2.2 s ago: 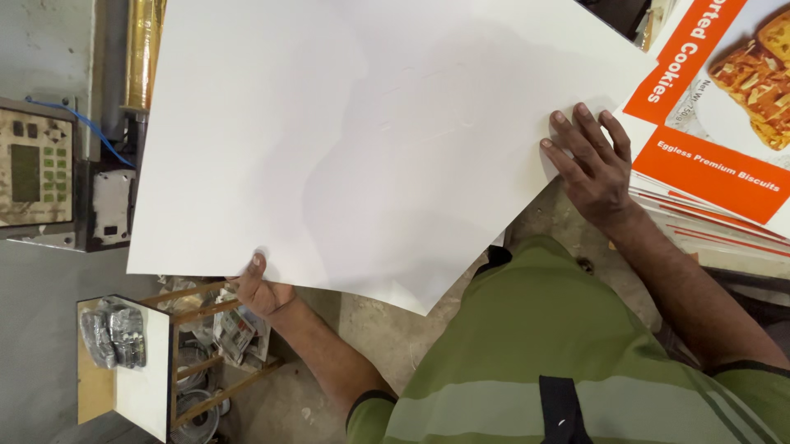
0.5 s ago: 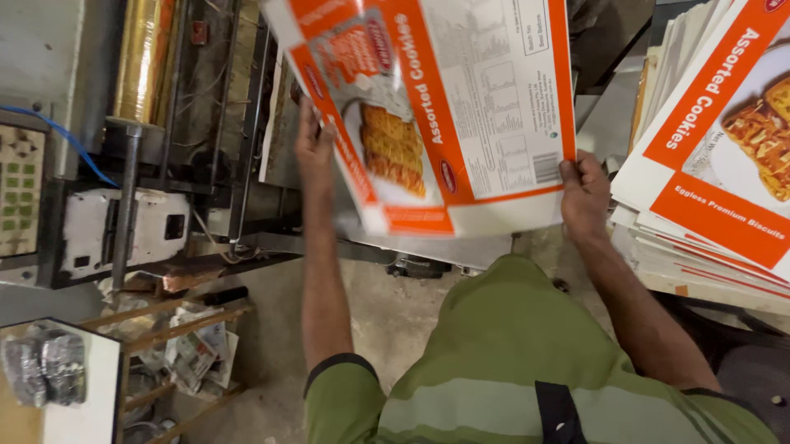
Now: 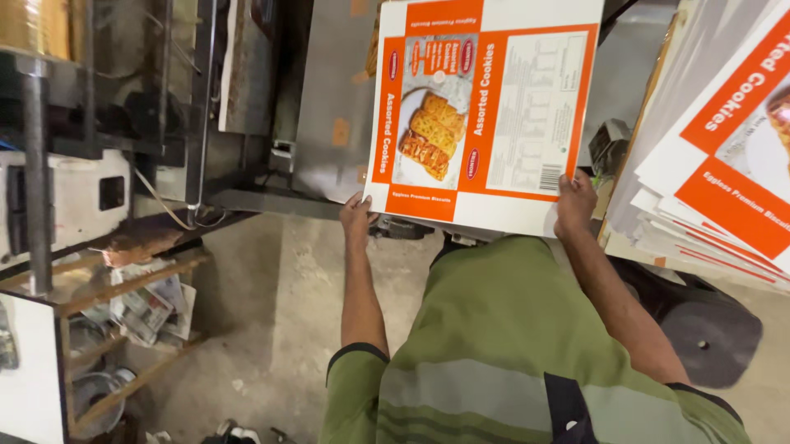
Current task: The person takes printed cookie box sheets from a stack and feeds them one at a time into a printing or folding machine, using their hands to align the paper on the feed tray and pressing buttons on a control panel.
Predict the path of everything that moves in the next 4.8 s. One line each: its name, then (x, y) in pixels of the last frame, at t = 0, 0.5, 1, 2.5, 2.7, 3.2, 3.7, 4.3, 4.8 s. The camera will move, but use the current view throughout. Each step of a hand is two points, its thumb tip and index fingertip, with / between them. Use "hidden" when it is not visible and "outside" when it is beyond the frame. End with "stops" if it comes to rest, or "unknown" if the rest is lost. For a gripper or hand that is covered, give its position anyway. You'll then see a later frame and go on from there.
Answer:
orange and white cookie box sheet: (484, 109) (486, 87) (488, 67) (469, 72) (467, 74) (453, 80) (446, 79) (434, 107) (440, 99)
left hand: (368, 192)/(365, 187) (366, 141)/(356, 118) (373, 147)/(367, 134) (358, 156)/(352, 146) (355, 161)/(351, 151) (376, 173)/(346, 164) (382, 181)/(343, 171) (378, 188)/(339, 178) (379, 183)/(340, 171)
right hand: (562, 174)/(564, 165) (560, 173)/(561, 166) (551, 143)/(564, 131) (530, 156)/(538, 151) (527, 157)/(537, 153) (523, 161)/(535, 158) (566, 115)/(594, 88) (529, 80)/(552, 47) (532, 80)/(556, 59)

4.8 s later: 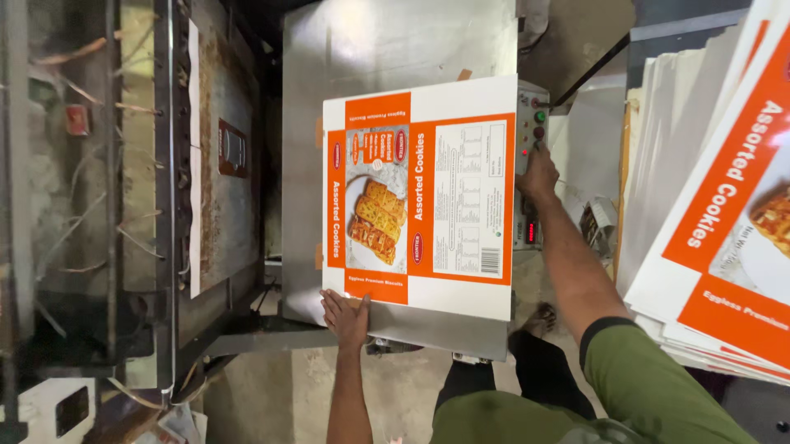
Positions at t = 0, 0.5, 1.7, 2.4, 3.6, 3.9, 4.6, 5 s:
orange and white cookie box sheet: (420, 197) (375, 196) hidden hidden hidden hidden hidden hidden
orange and white cookie box sheet: (734, 210) (734, 210) (670, 143) (459, 139) hidden hidden hidden hidden
orange and white cookie box sheet: hidden hidden outside hidden outside outside (422, 164) (339, 183)
left hand: (369, 296)/(326, 287) (350, 317)/(318, 307) (570, 346)/(557, 287) (339, 259)/(331, 246) (625, 235)/(609, 202) (584, 296)/(565, 239) (337, 256)/(328, 243) (266, 259)/(252, 253)
right hand: (511, 171)/(531, 149) (555, 410)/(542, 391) unknown

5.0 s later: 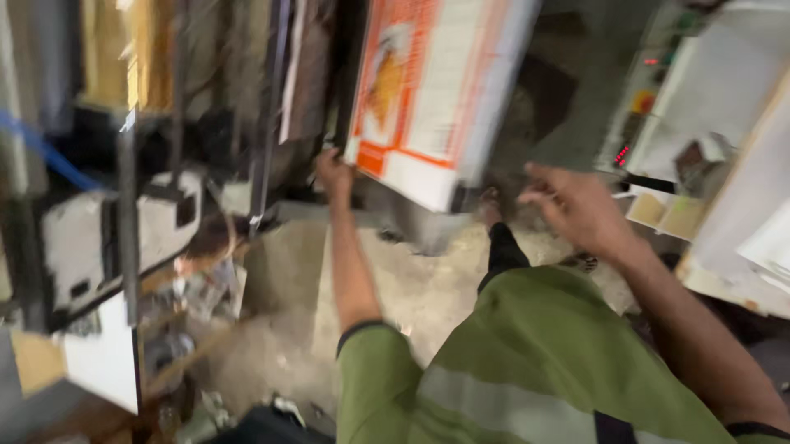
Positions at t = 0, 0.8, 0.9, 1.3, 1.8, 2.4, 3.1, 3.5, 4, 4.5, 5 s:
orange and white cookie box sheet: (426, 86) (392, 103) (386, 106) (360, 118) hidden hidden hidden hidden hidden hidden hidden
orange and white cookie box sheet: hidden outside outside (746, 131) (503, 77) hidden hidden (372, 81) hidden hidden hidden
orange and white cookie box sheet: hidden hidden hidden hidden hidden outside outside (740, 101) (525, 67) hidden hidden
left hand: (342, 149)/(330, 141) (715, 217)/(714, 178) (716, 214)/(713, 176) (518, 170)/(507, 138) (393, 166)/(387, 153) (339, 150)/(339, 137) (780, 171)/(778, 126) (488, 141)/(471, 114) (408, 164)/(405, 151) (324, 143)/(323, 131) (787, 185)/outside
right hand: (532, 200)/(537, 168) outside outside outside (587, 166)/(594, 149) (741, 365)/(706, 367) outside outside (602, 157)/(615, 139) (649, 203)/(666, 157) outside

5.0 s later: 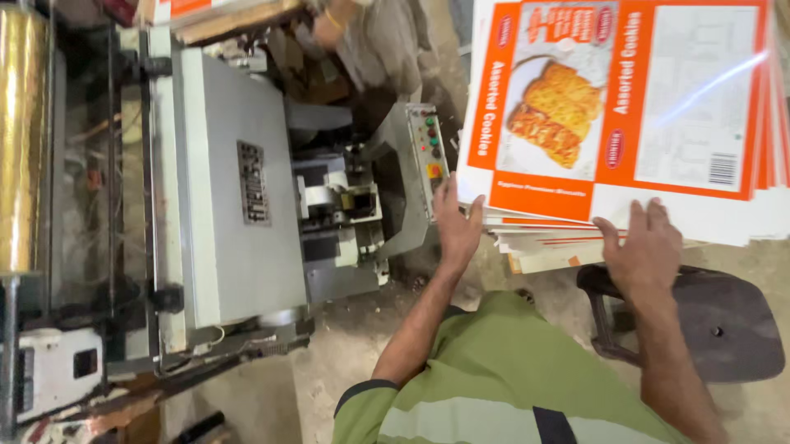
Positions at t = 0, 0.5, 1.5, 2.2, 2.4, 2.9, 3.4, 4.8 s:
orange and white cookie box sheet: (617, 105) (458, 147) (311, 216) (278, 221) (269, 223) (243, 227) hidden hidden
orange and white cookie box sheet: hidden (510, 240) hidden (579, 146) (545, 145) (369, 164) (351, 194) hidden
orange and white cookie box sheet: hidden hidden hidden (688, 160) (688, 160) (688, 160) hidden (402, 181)
left hand: (482, 198)/(454, 177) (344, 217)/(326, 194) (265, 292)/(262, 286) (458, 205)/(442, 187) (412, 189)/(403, 170) (320, 262)/(309, 249) (305, 286)/(300, 280) (350, 198)/(337, 175)
right hand: (603, 225)/(640, 209) (646, 223)/(636, 204) (361, 247)/(361, 225) (604, 232)/(636, 218) (656, 216)/(687, 197) (466, 207)/(474, 184) (418, 232)/(418, 216) unknown

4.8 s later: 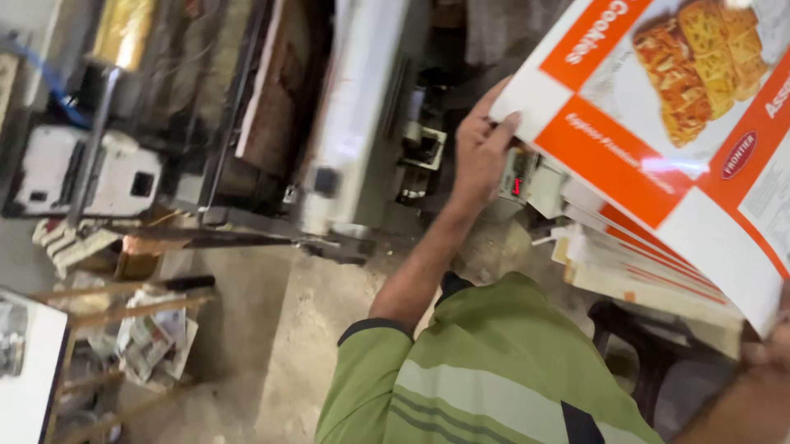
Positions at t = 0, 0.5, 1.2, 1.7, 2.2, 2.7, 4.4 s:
orange and white cookie box sheet: (679, 123) (457, 101) hidden hidden (324, 96) hidden hidden
orange and white cookie box sheet: hidden (679, 151) (679, 151) outside (613, 100) (459, 93) (334, 60)
orange and white cookie box sheet: hidden hidden hidden hidden hidden (637, 178) (650, 87)
left hand: (517, 121)/(514, 89) (385, 187)/(381, 174) (350, 136)/(350, 126) (626, 187)/(617, 151) (470, 139)/(458, 110) (377, 180)/(373, 167) (486, 110)/(477, 77)

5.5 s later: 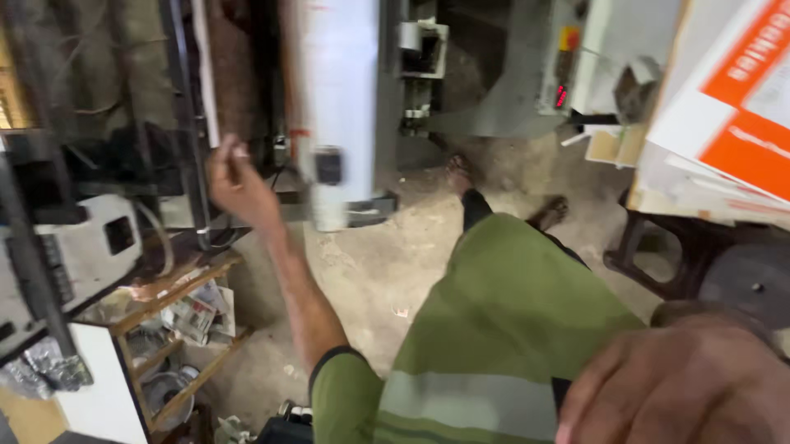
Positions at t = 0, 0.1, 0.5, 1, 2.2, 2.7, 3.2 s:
orange and white cookie box sheet: (734, 99) (734, 99) outside outside hidden hidden (286, 101)
orange and white cookie box sheet: hidden hidden outside outside outside outside (763, 77)
left hand: (241, 156)/(236, 146) (272, 146)/(270, 132) (632, 131)/(612, 98) (561, 135)/(553, 83) (296, 140)/(293, 127) (660, 150)/(651, 115) (497, 112)/(476, 69)
right hand: (610, 276)/(573, 278) (708, 269)/(675, 274) outside outside (726, 174)/(774, 137) outside unknown

